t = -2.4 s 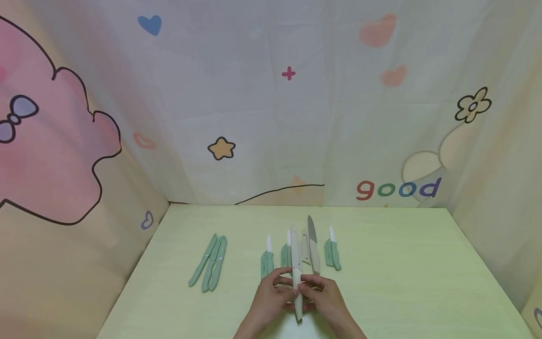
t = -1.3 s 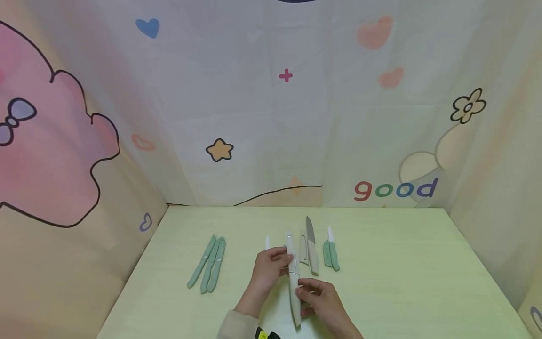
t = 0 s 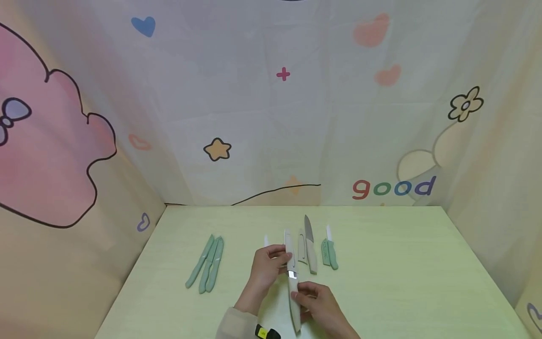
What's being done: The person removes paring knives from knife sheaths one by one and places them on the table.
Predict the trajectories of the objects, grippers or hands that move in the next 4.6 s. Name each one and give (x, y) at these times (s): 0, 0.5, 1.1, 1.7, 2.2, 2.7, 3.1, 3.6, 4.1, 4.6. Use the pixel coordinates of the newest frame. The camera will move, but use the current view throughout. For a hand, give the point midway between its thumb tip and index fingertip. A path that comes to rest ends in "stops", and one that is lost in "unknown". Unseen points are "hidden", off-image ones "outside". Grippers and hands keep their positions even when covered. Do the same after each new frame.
cream-handled steel paring knife: (293, 286) (293, 290) (293, 292) (292, 295) (292, 298) (292, 301) stops
cream knife sheath: (290, 250) (289, 250) (288, 247) (287, 245) (286, 244) (285, 245) (284, 243) (276, 241) stops
left hand: (291, 246) (290, 245) (289, 242) (288, 240) (287, 239) (287, 239) (285, 238) (278, 235) stops
right hand: (291, 283) (290, 287) (290, 290) (291, 293) (290, 298) (291, 300) stops

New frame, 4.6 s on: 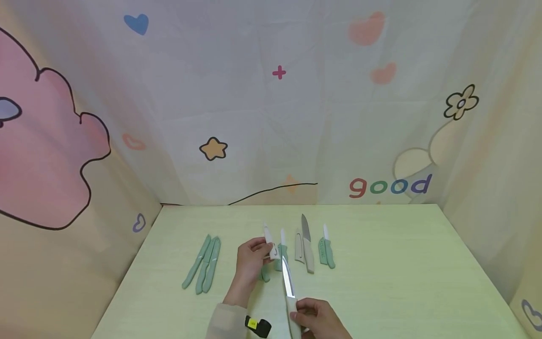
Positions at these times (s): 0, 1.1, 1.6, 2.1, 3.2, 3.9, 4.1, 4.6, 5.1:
cream-handled steel paring knife: (291, 302) (294, 299) (295, 296) (297, 293) (300, 289) (301, 287) (302, 285) (303, 282) (302, 279)
cream knife sheath: (271, 242) (280, 254) (282, 258) (285, 263) (289, 274) (291, 278) (292, 280) (293, 284) (293, 290)
left hand: (273, 237) (281, 248) (284, 251) (286, 255) (290, 265) (291, 269) (292, 272) (294, 276) (294, 281)
right hand: (291, 302) (292, 299) (293, 296) (295, 292) (298, 286) (299, 284) (299, 283) (300, 279) (302, 276)

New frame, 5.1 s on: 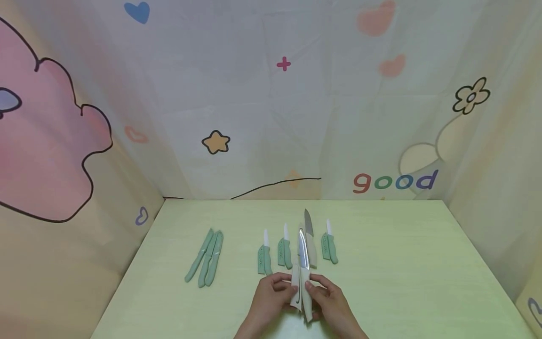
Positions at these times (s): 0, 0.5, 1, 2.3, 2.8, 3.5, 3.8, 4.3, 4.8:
cream-handled steel paring knife: (305, 275) (305, 275) (302, 277) (304, 275) (314, 275) (325, 291) (328, 296) (328, 302) (327, 303)
cream knife sheath: (296, 285) (295, 287) (292, 288) (294, 286) (304, 284) (315, 301) (318, 305) (318, 310) (318, 313)
left hand: (297, 277) (295, 279) (293, 279) (296, 279) (305, 278) (315, 294) (317, 298) (316, 300) (316, 306)
right hand: (304, 272) (303, 273) (299, 280) (302, 278) (311, 278) (323, 292) (325, 299) (327, 303) (326, 305)

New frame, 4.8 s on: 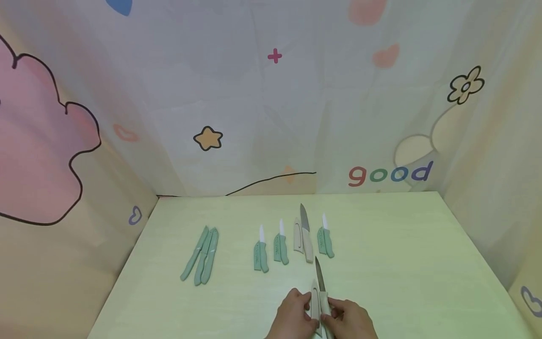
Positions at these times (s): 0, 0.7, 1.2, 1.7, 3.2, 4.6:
left hand: (313, 300) (313, 300) (313, 300) (298, 282) (220, 263) (214, 258)
right hand: (323, 300) (325, 299) (326, 298) (309, 280) (228, 265) (224, 264)

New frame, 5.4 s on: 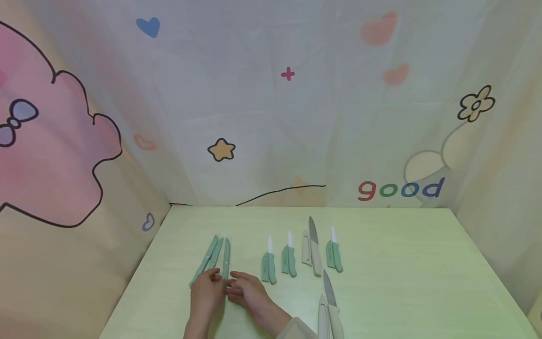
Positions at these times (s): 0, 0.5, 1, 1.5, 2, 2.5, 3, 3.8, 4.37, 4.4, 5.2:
green-handled white-blade paring knife: (226, 268) (227, 269) (237, 275) (258, 276) (277, 281) (292, 287) (294, 295) (301, 303) (302, 305) stops
green knife sheath: (227, 250) (227, 250) (236, 252) (257, 254) (274, 257) (290, 263) (292, 271) (299, 277) (300, 278) stops
left hand: (225, 268) (229, 269) (240, 275) (261, 279) (279, 283) (290, 282) (292, 266) (300, 271) stops
right hand: (236, 272) (238, 274) (244, 274) (262, 279) (279, 282) (293, 287) (295, 298) (300, 305) (302, 306) stops

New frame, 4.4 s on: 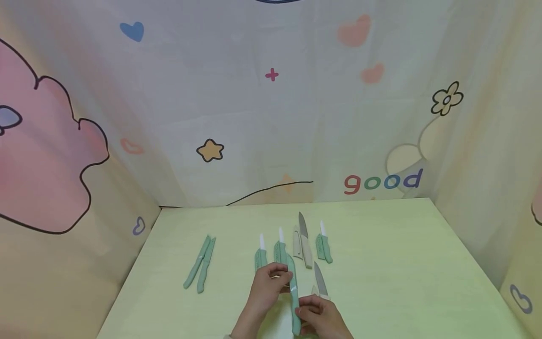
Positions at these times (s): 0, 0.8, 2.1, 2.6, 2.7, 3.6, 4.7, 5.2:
green knife sheath: (291, 271) (290, 275) (289, 272) (286, 269) (286, 268) (281, 267) (282, 289) (292, 297)
left hand: (292, 266) (290, 267) (288, 265) (287, 262) (286, 262) (281, 260) (283, 279) (292, 286)
right hand: (294, 297) (294, 301) (294, 302) (292, 303) (293, 304) (295, 310) (299, 292) (300, 288)

